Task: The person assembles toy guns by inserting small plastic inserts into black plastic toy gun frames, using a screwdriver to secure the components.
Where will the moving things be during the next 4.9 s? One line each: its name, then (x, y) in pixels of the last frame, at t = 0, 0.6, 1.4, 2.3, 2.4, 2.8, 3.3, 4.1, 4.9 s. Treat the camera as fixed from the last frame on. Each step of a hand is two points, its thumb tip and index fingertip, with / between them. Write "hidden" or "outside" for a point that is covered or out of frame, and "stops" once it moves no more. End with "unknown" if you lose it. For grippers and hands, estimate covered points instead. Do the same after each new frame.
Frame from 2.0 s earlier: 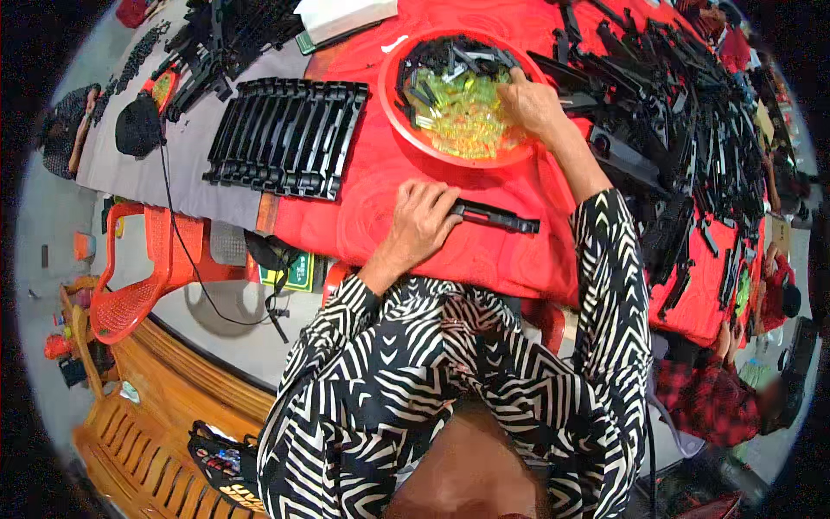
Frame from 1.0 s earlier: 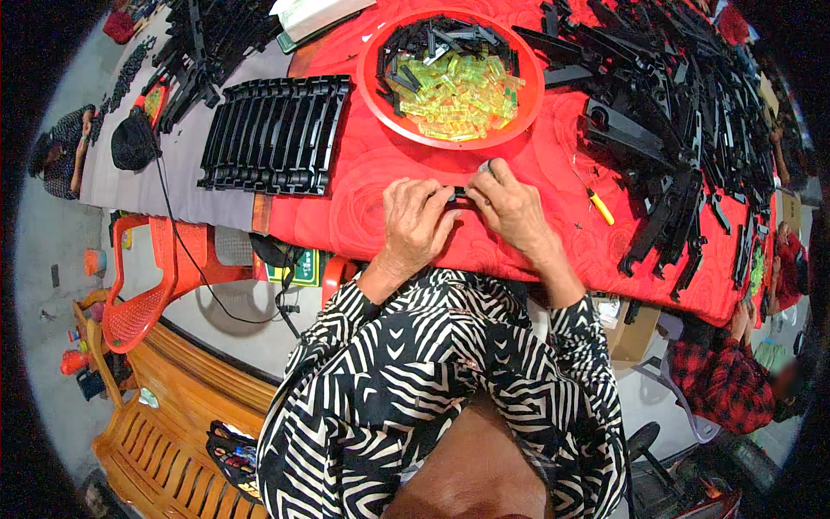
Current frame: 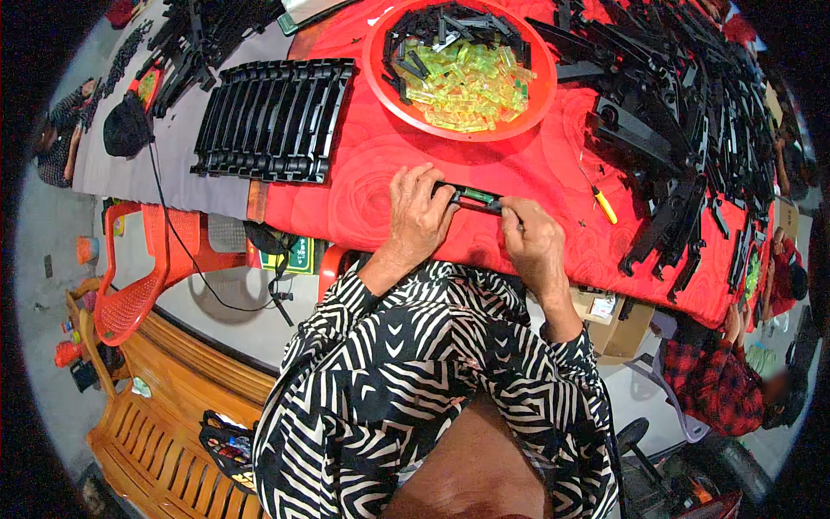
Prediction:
screwdriver with gray wrapped handle: (517, 222) (509, 221) (505, 229) hidden hidden hidden (501, 232) (505, 230) hidden
left hand: (454, 206)/(452, 190) (458, 213)/(456, 197) (458, 206)/(460, 196) (456, 210)/(458, 196) (457, 211)/(458, 198) (452, 212)/(459, 198) (473, 215)/(470, 203) (477, 210)/(464, 198) (457, 212)/(460, 203)
right hand: (510, 210)/(506, 200) (503, 214)/(503, 203) (498, 219)/(499, 209) (486, 221)/(493, 211) (486, 222)/(492, 211) (484, 221)/(485, 209) (493, 220)/(491, 208) (496, 218)/(494, 208) (491, 228)/(486, 210)

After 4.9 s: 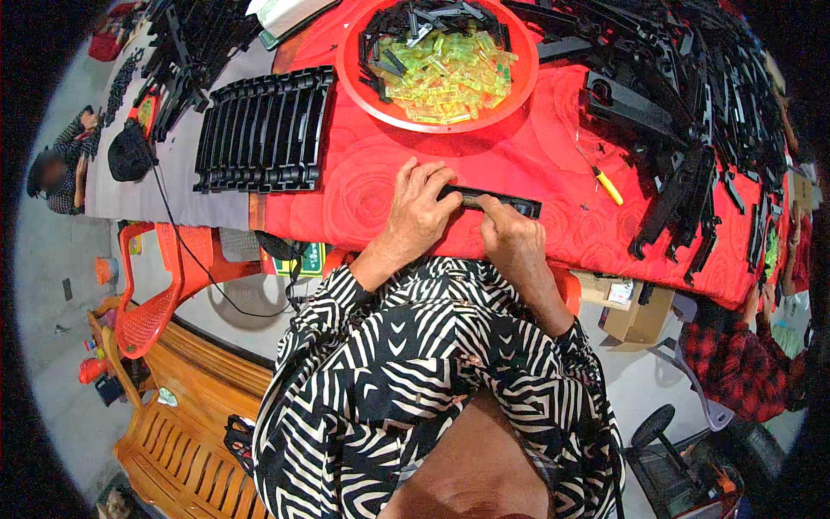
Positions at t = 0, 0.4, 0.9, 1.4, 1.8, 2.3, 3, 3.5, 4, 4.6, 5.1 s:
screwdriver with gray wrapped handle: hidden hidden (525, 204) (484, 198) (473, 198) (528, 178) (510, 201) (503, 205) (506, 203) (474, 207) (451, 210)
right hand: (489, 219)/(483, 201) (490, 220)/(481, 201) (545, 193)/(515, 171) (498, 185)/(474, 166) (487, 181)/(463, 175) (546, 155)/(525, 147) (526, 182)/(505, 174) (518, 190)/(497, 183) (527, 183)/(506, 171) (486, 190)/(465, 181) (449, 198)/(434, 197)

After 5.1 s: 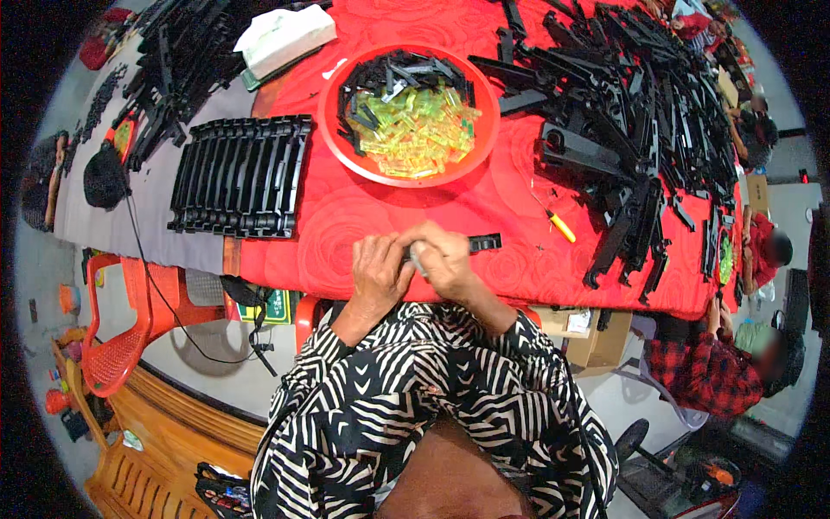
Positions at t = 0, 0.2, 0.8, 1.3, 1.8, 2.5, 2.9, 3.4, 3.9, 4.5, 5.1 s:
screwdriver with gray wrapped handle: (419, 257) hidden hidden hidden hidden hidden (493, 281) (490, 280) (491, 260) (476, 240) (475, 243)
small black plastic cover strip: hidden hidden hidden (461, 76) (451, 118) (431, 264) (444, 280) (444, 274) (442, 259) (437, 248) (444, 250)
left hand: (411, 263)/(405, 242) (418, 261)/(408, 238) (422, 258)/(410, 237) (423, 262)/(412, 235) (407, 219)/(394, 199) (422, 266)/(422, 279) (431, 284)/(426, 296) (430, 274)/(431, 293) (427, 275)/(419, 269) (415, 266)/(411, 251) (430, 264)/(431, 253)
right hand: (417, 246)/(403, 245) (478, 179)/(477, 174) (451, 82)/(461, 74) (461, 81)/(471, 77) (460, 118)/(464, 109) (444, 272)/(439, 259) (458, 284)/(459, 267) (456, 278)/(459, 271) (459, 257)/(463, 260) (456, 241)/(467, 245) (462, 242)/(473, 243)

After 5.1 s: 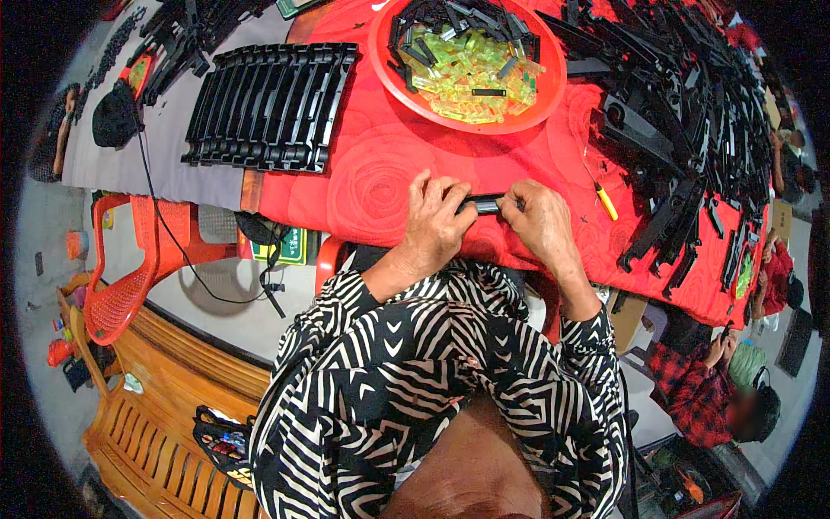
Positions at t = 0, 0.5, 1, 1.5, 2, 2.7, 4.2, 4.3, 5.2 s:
screwdriver with gray wrapped handle: (519, 204) hidden hidden hidden (502, 227) (524, 223) (541, 201) (539, 202) (534, 203)
right hand: (505, 200)/(516, 203) (499, 217)/(499, 211) (483, 217)/(488, 219) (478, 222)/(481, 212) (488, 220)/(488, 210) (505, 215)/(504, 205) (560, 188)/(543, 173) (557, 188)/(540, 174) (548, 189)/(534, 182)

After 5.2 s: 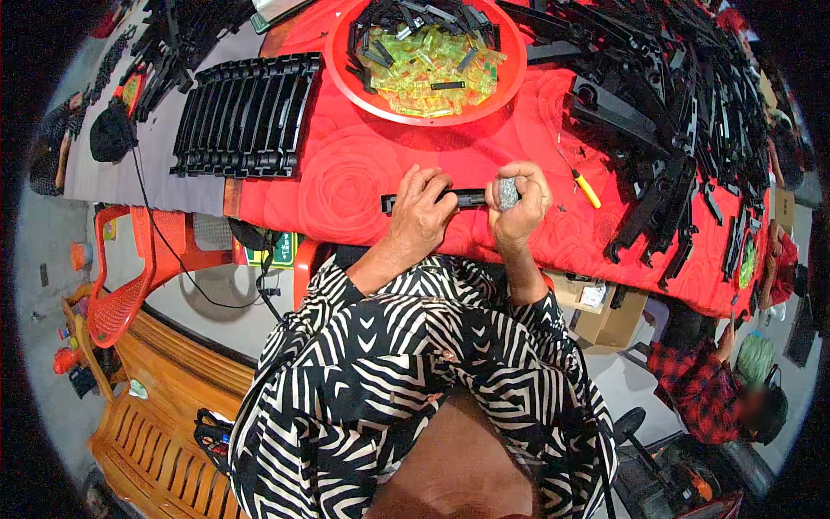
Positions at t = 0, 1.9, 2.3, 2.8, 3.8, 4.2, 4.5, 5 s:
long black plastic toy gun frame: (458, 199) (425, 197) (407, 175) (396, 179) (419, 172) (419, 175) (422, 171) (419, 167)
screwdriver with gray wrapped handle: (507, 193) hidden hidden (474, 236) (487, 176) (474, 166) (465, 160) (450, 149)
small black plastic cover strip: (467, 199) (434, 201) (411, 179) (416, 176) (425, 172) (426, 175) (428, 171) hidden
left hand: (450, 209)/(449, 202) (416, 208)/(417, 193) (390, 206)/(363, 193) (376, 203)/(377, 189) (404, 171)/(395, 166) (414, 175)/(398, 169) (424, 170)/(400, 167) (418, 168)/(399, 167)
right hand: (521, 178)/(505, 172) (463, 201)/(471, 199) (444, 205)/(455, 208) (464, 225)/(457, 214) (482, 156)/(474, 156) (448, 188)/(437, 167) (454, 178)/(442, 160) (465, 131)/(444, 120)

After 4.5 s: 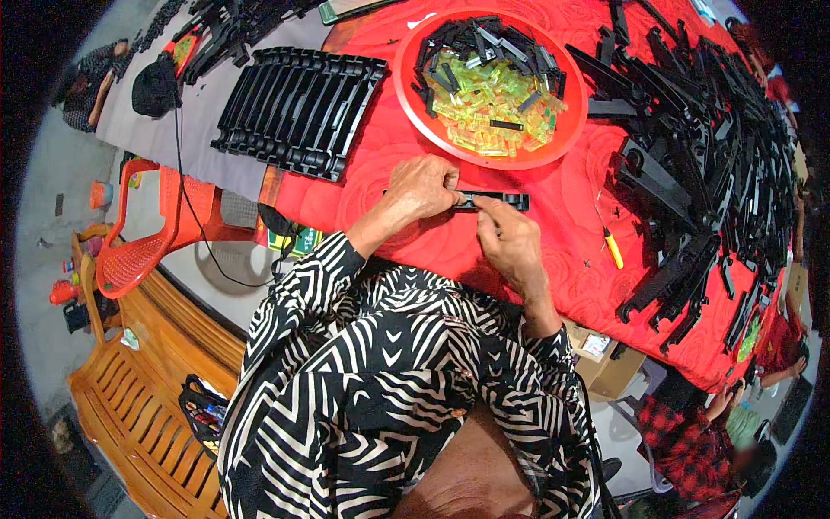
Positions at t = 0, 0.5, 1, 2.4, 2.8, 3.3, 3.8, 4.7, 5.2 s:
long black plastic toy gun frame: (459, 201) (456, 196) (462, 197) (469, 200) (470, 201) (464, 197) (469, 195) (459, 199) (355, 177)
screwdriver with gray wrapped handle: (503, 201) (490, 188) (507, 190) (502, 191) (495, 196) (495, 190) (494, 189) (486, 203) (500, 239)
left hand: (461, 200)/(439, 193) (455, 197)/(438, 193) (456, 196)/(440, 194) (457, 196)/(449, 193) (464, 198)/(448, 195) (465, 195)/(450, 187) (464, 195)/(452, 188) (463, 195)/(453, 186) (344, 187)/(336, 189)
right hand: (489, 215)/(481, 196) (508, 173)/(490, 158) (527, 178)/(510, 164) (524, 177)/(508, 164) (514, 182)/(493, 170) (511, 177)/(494, 166) (512, 174)/(493, 162) (500, 188)/(484, 177) (515, 223)/(501, 212)

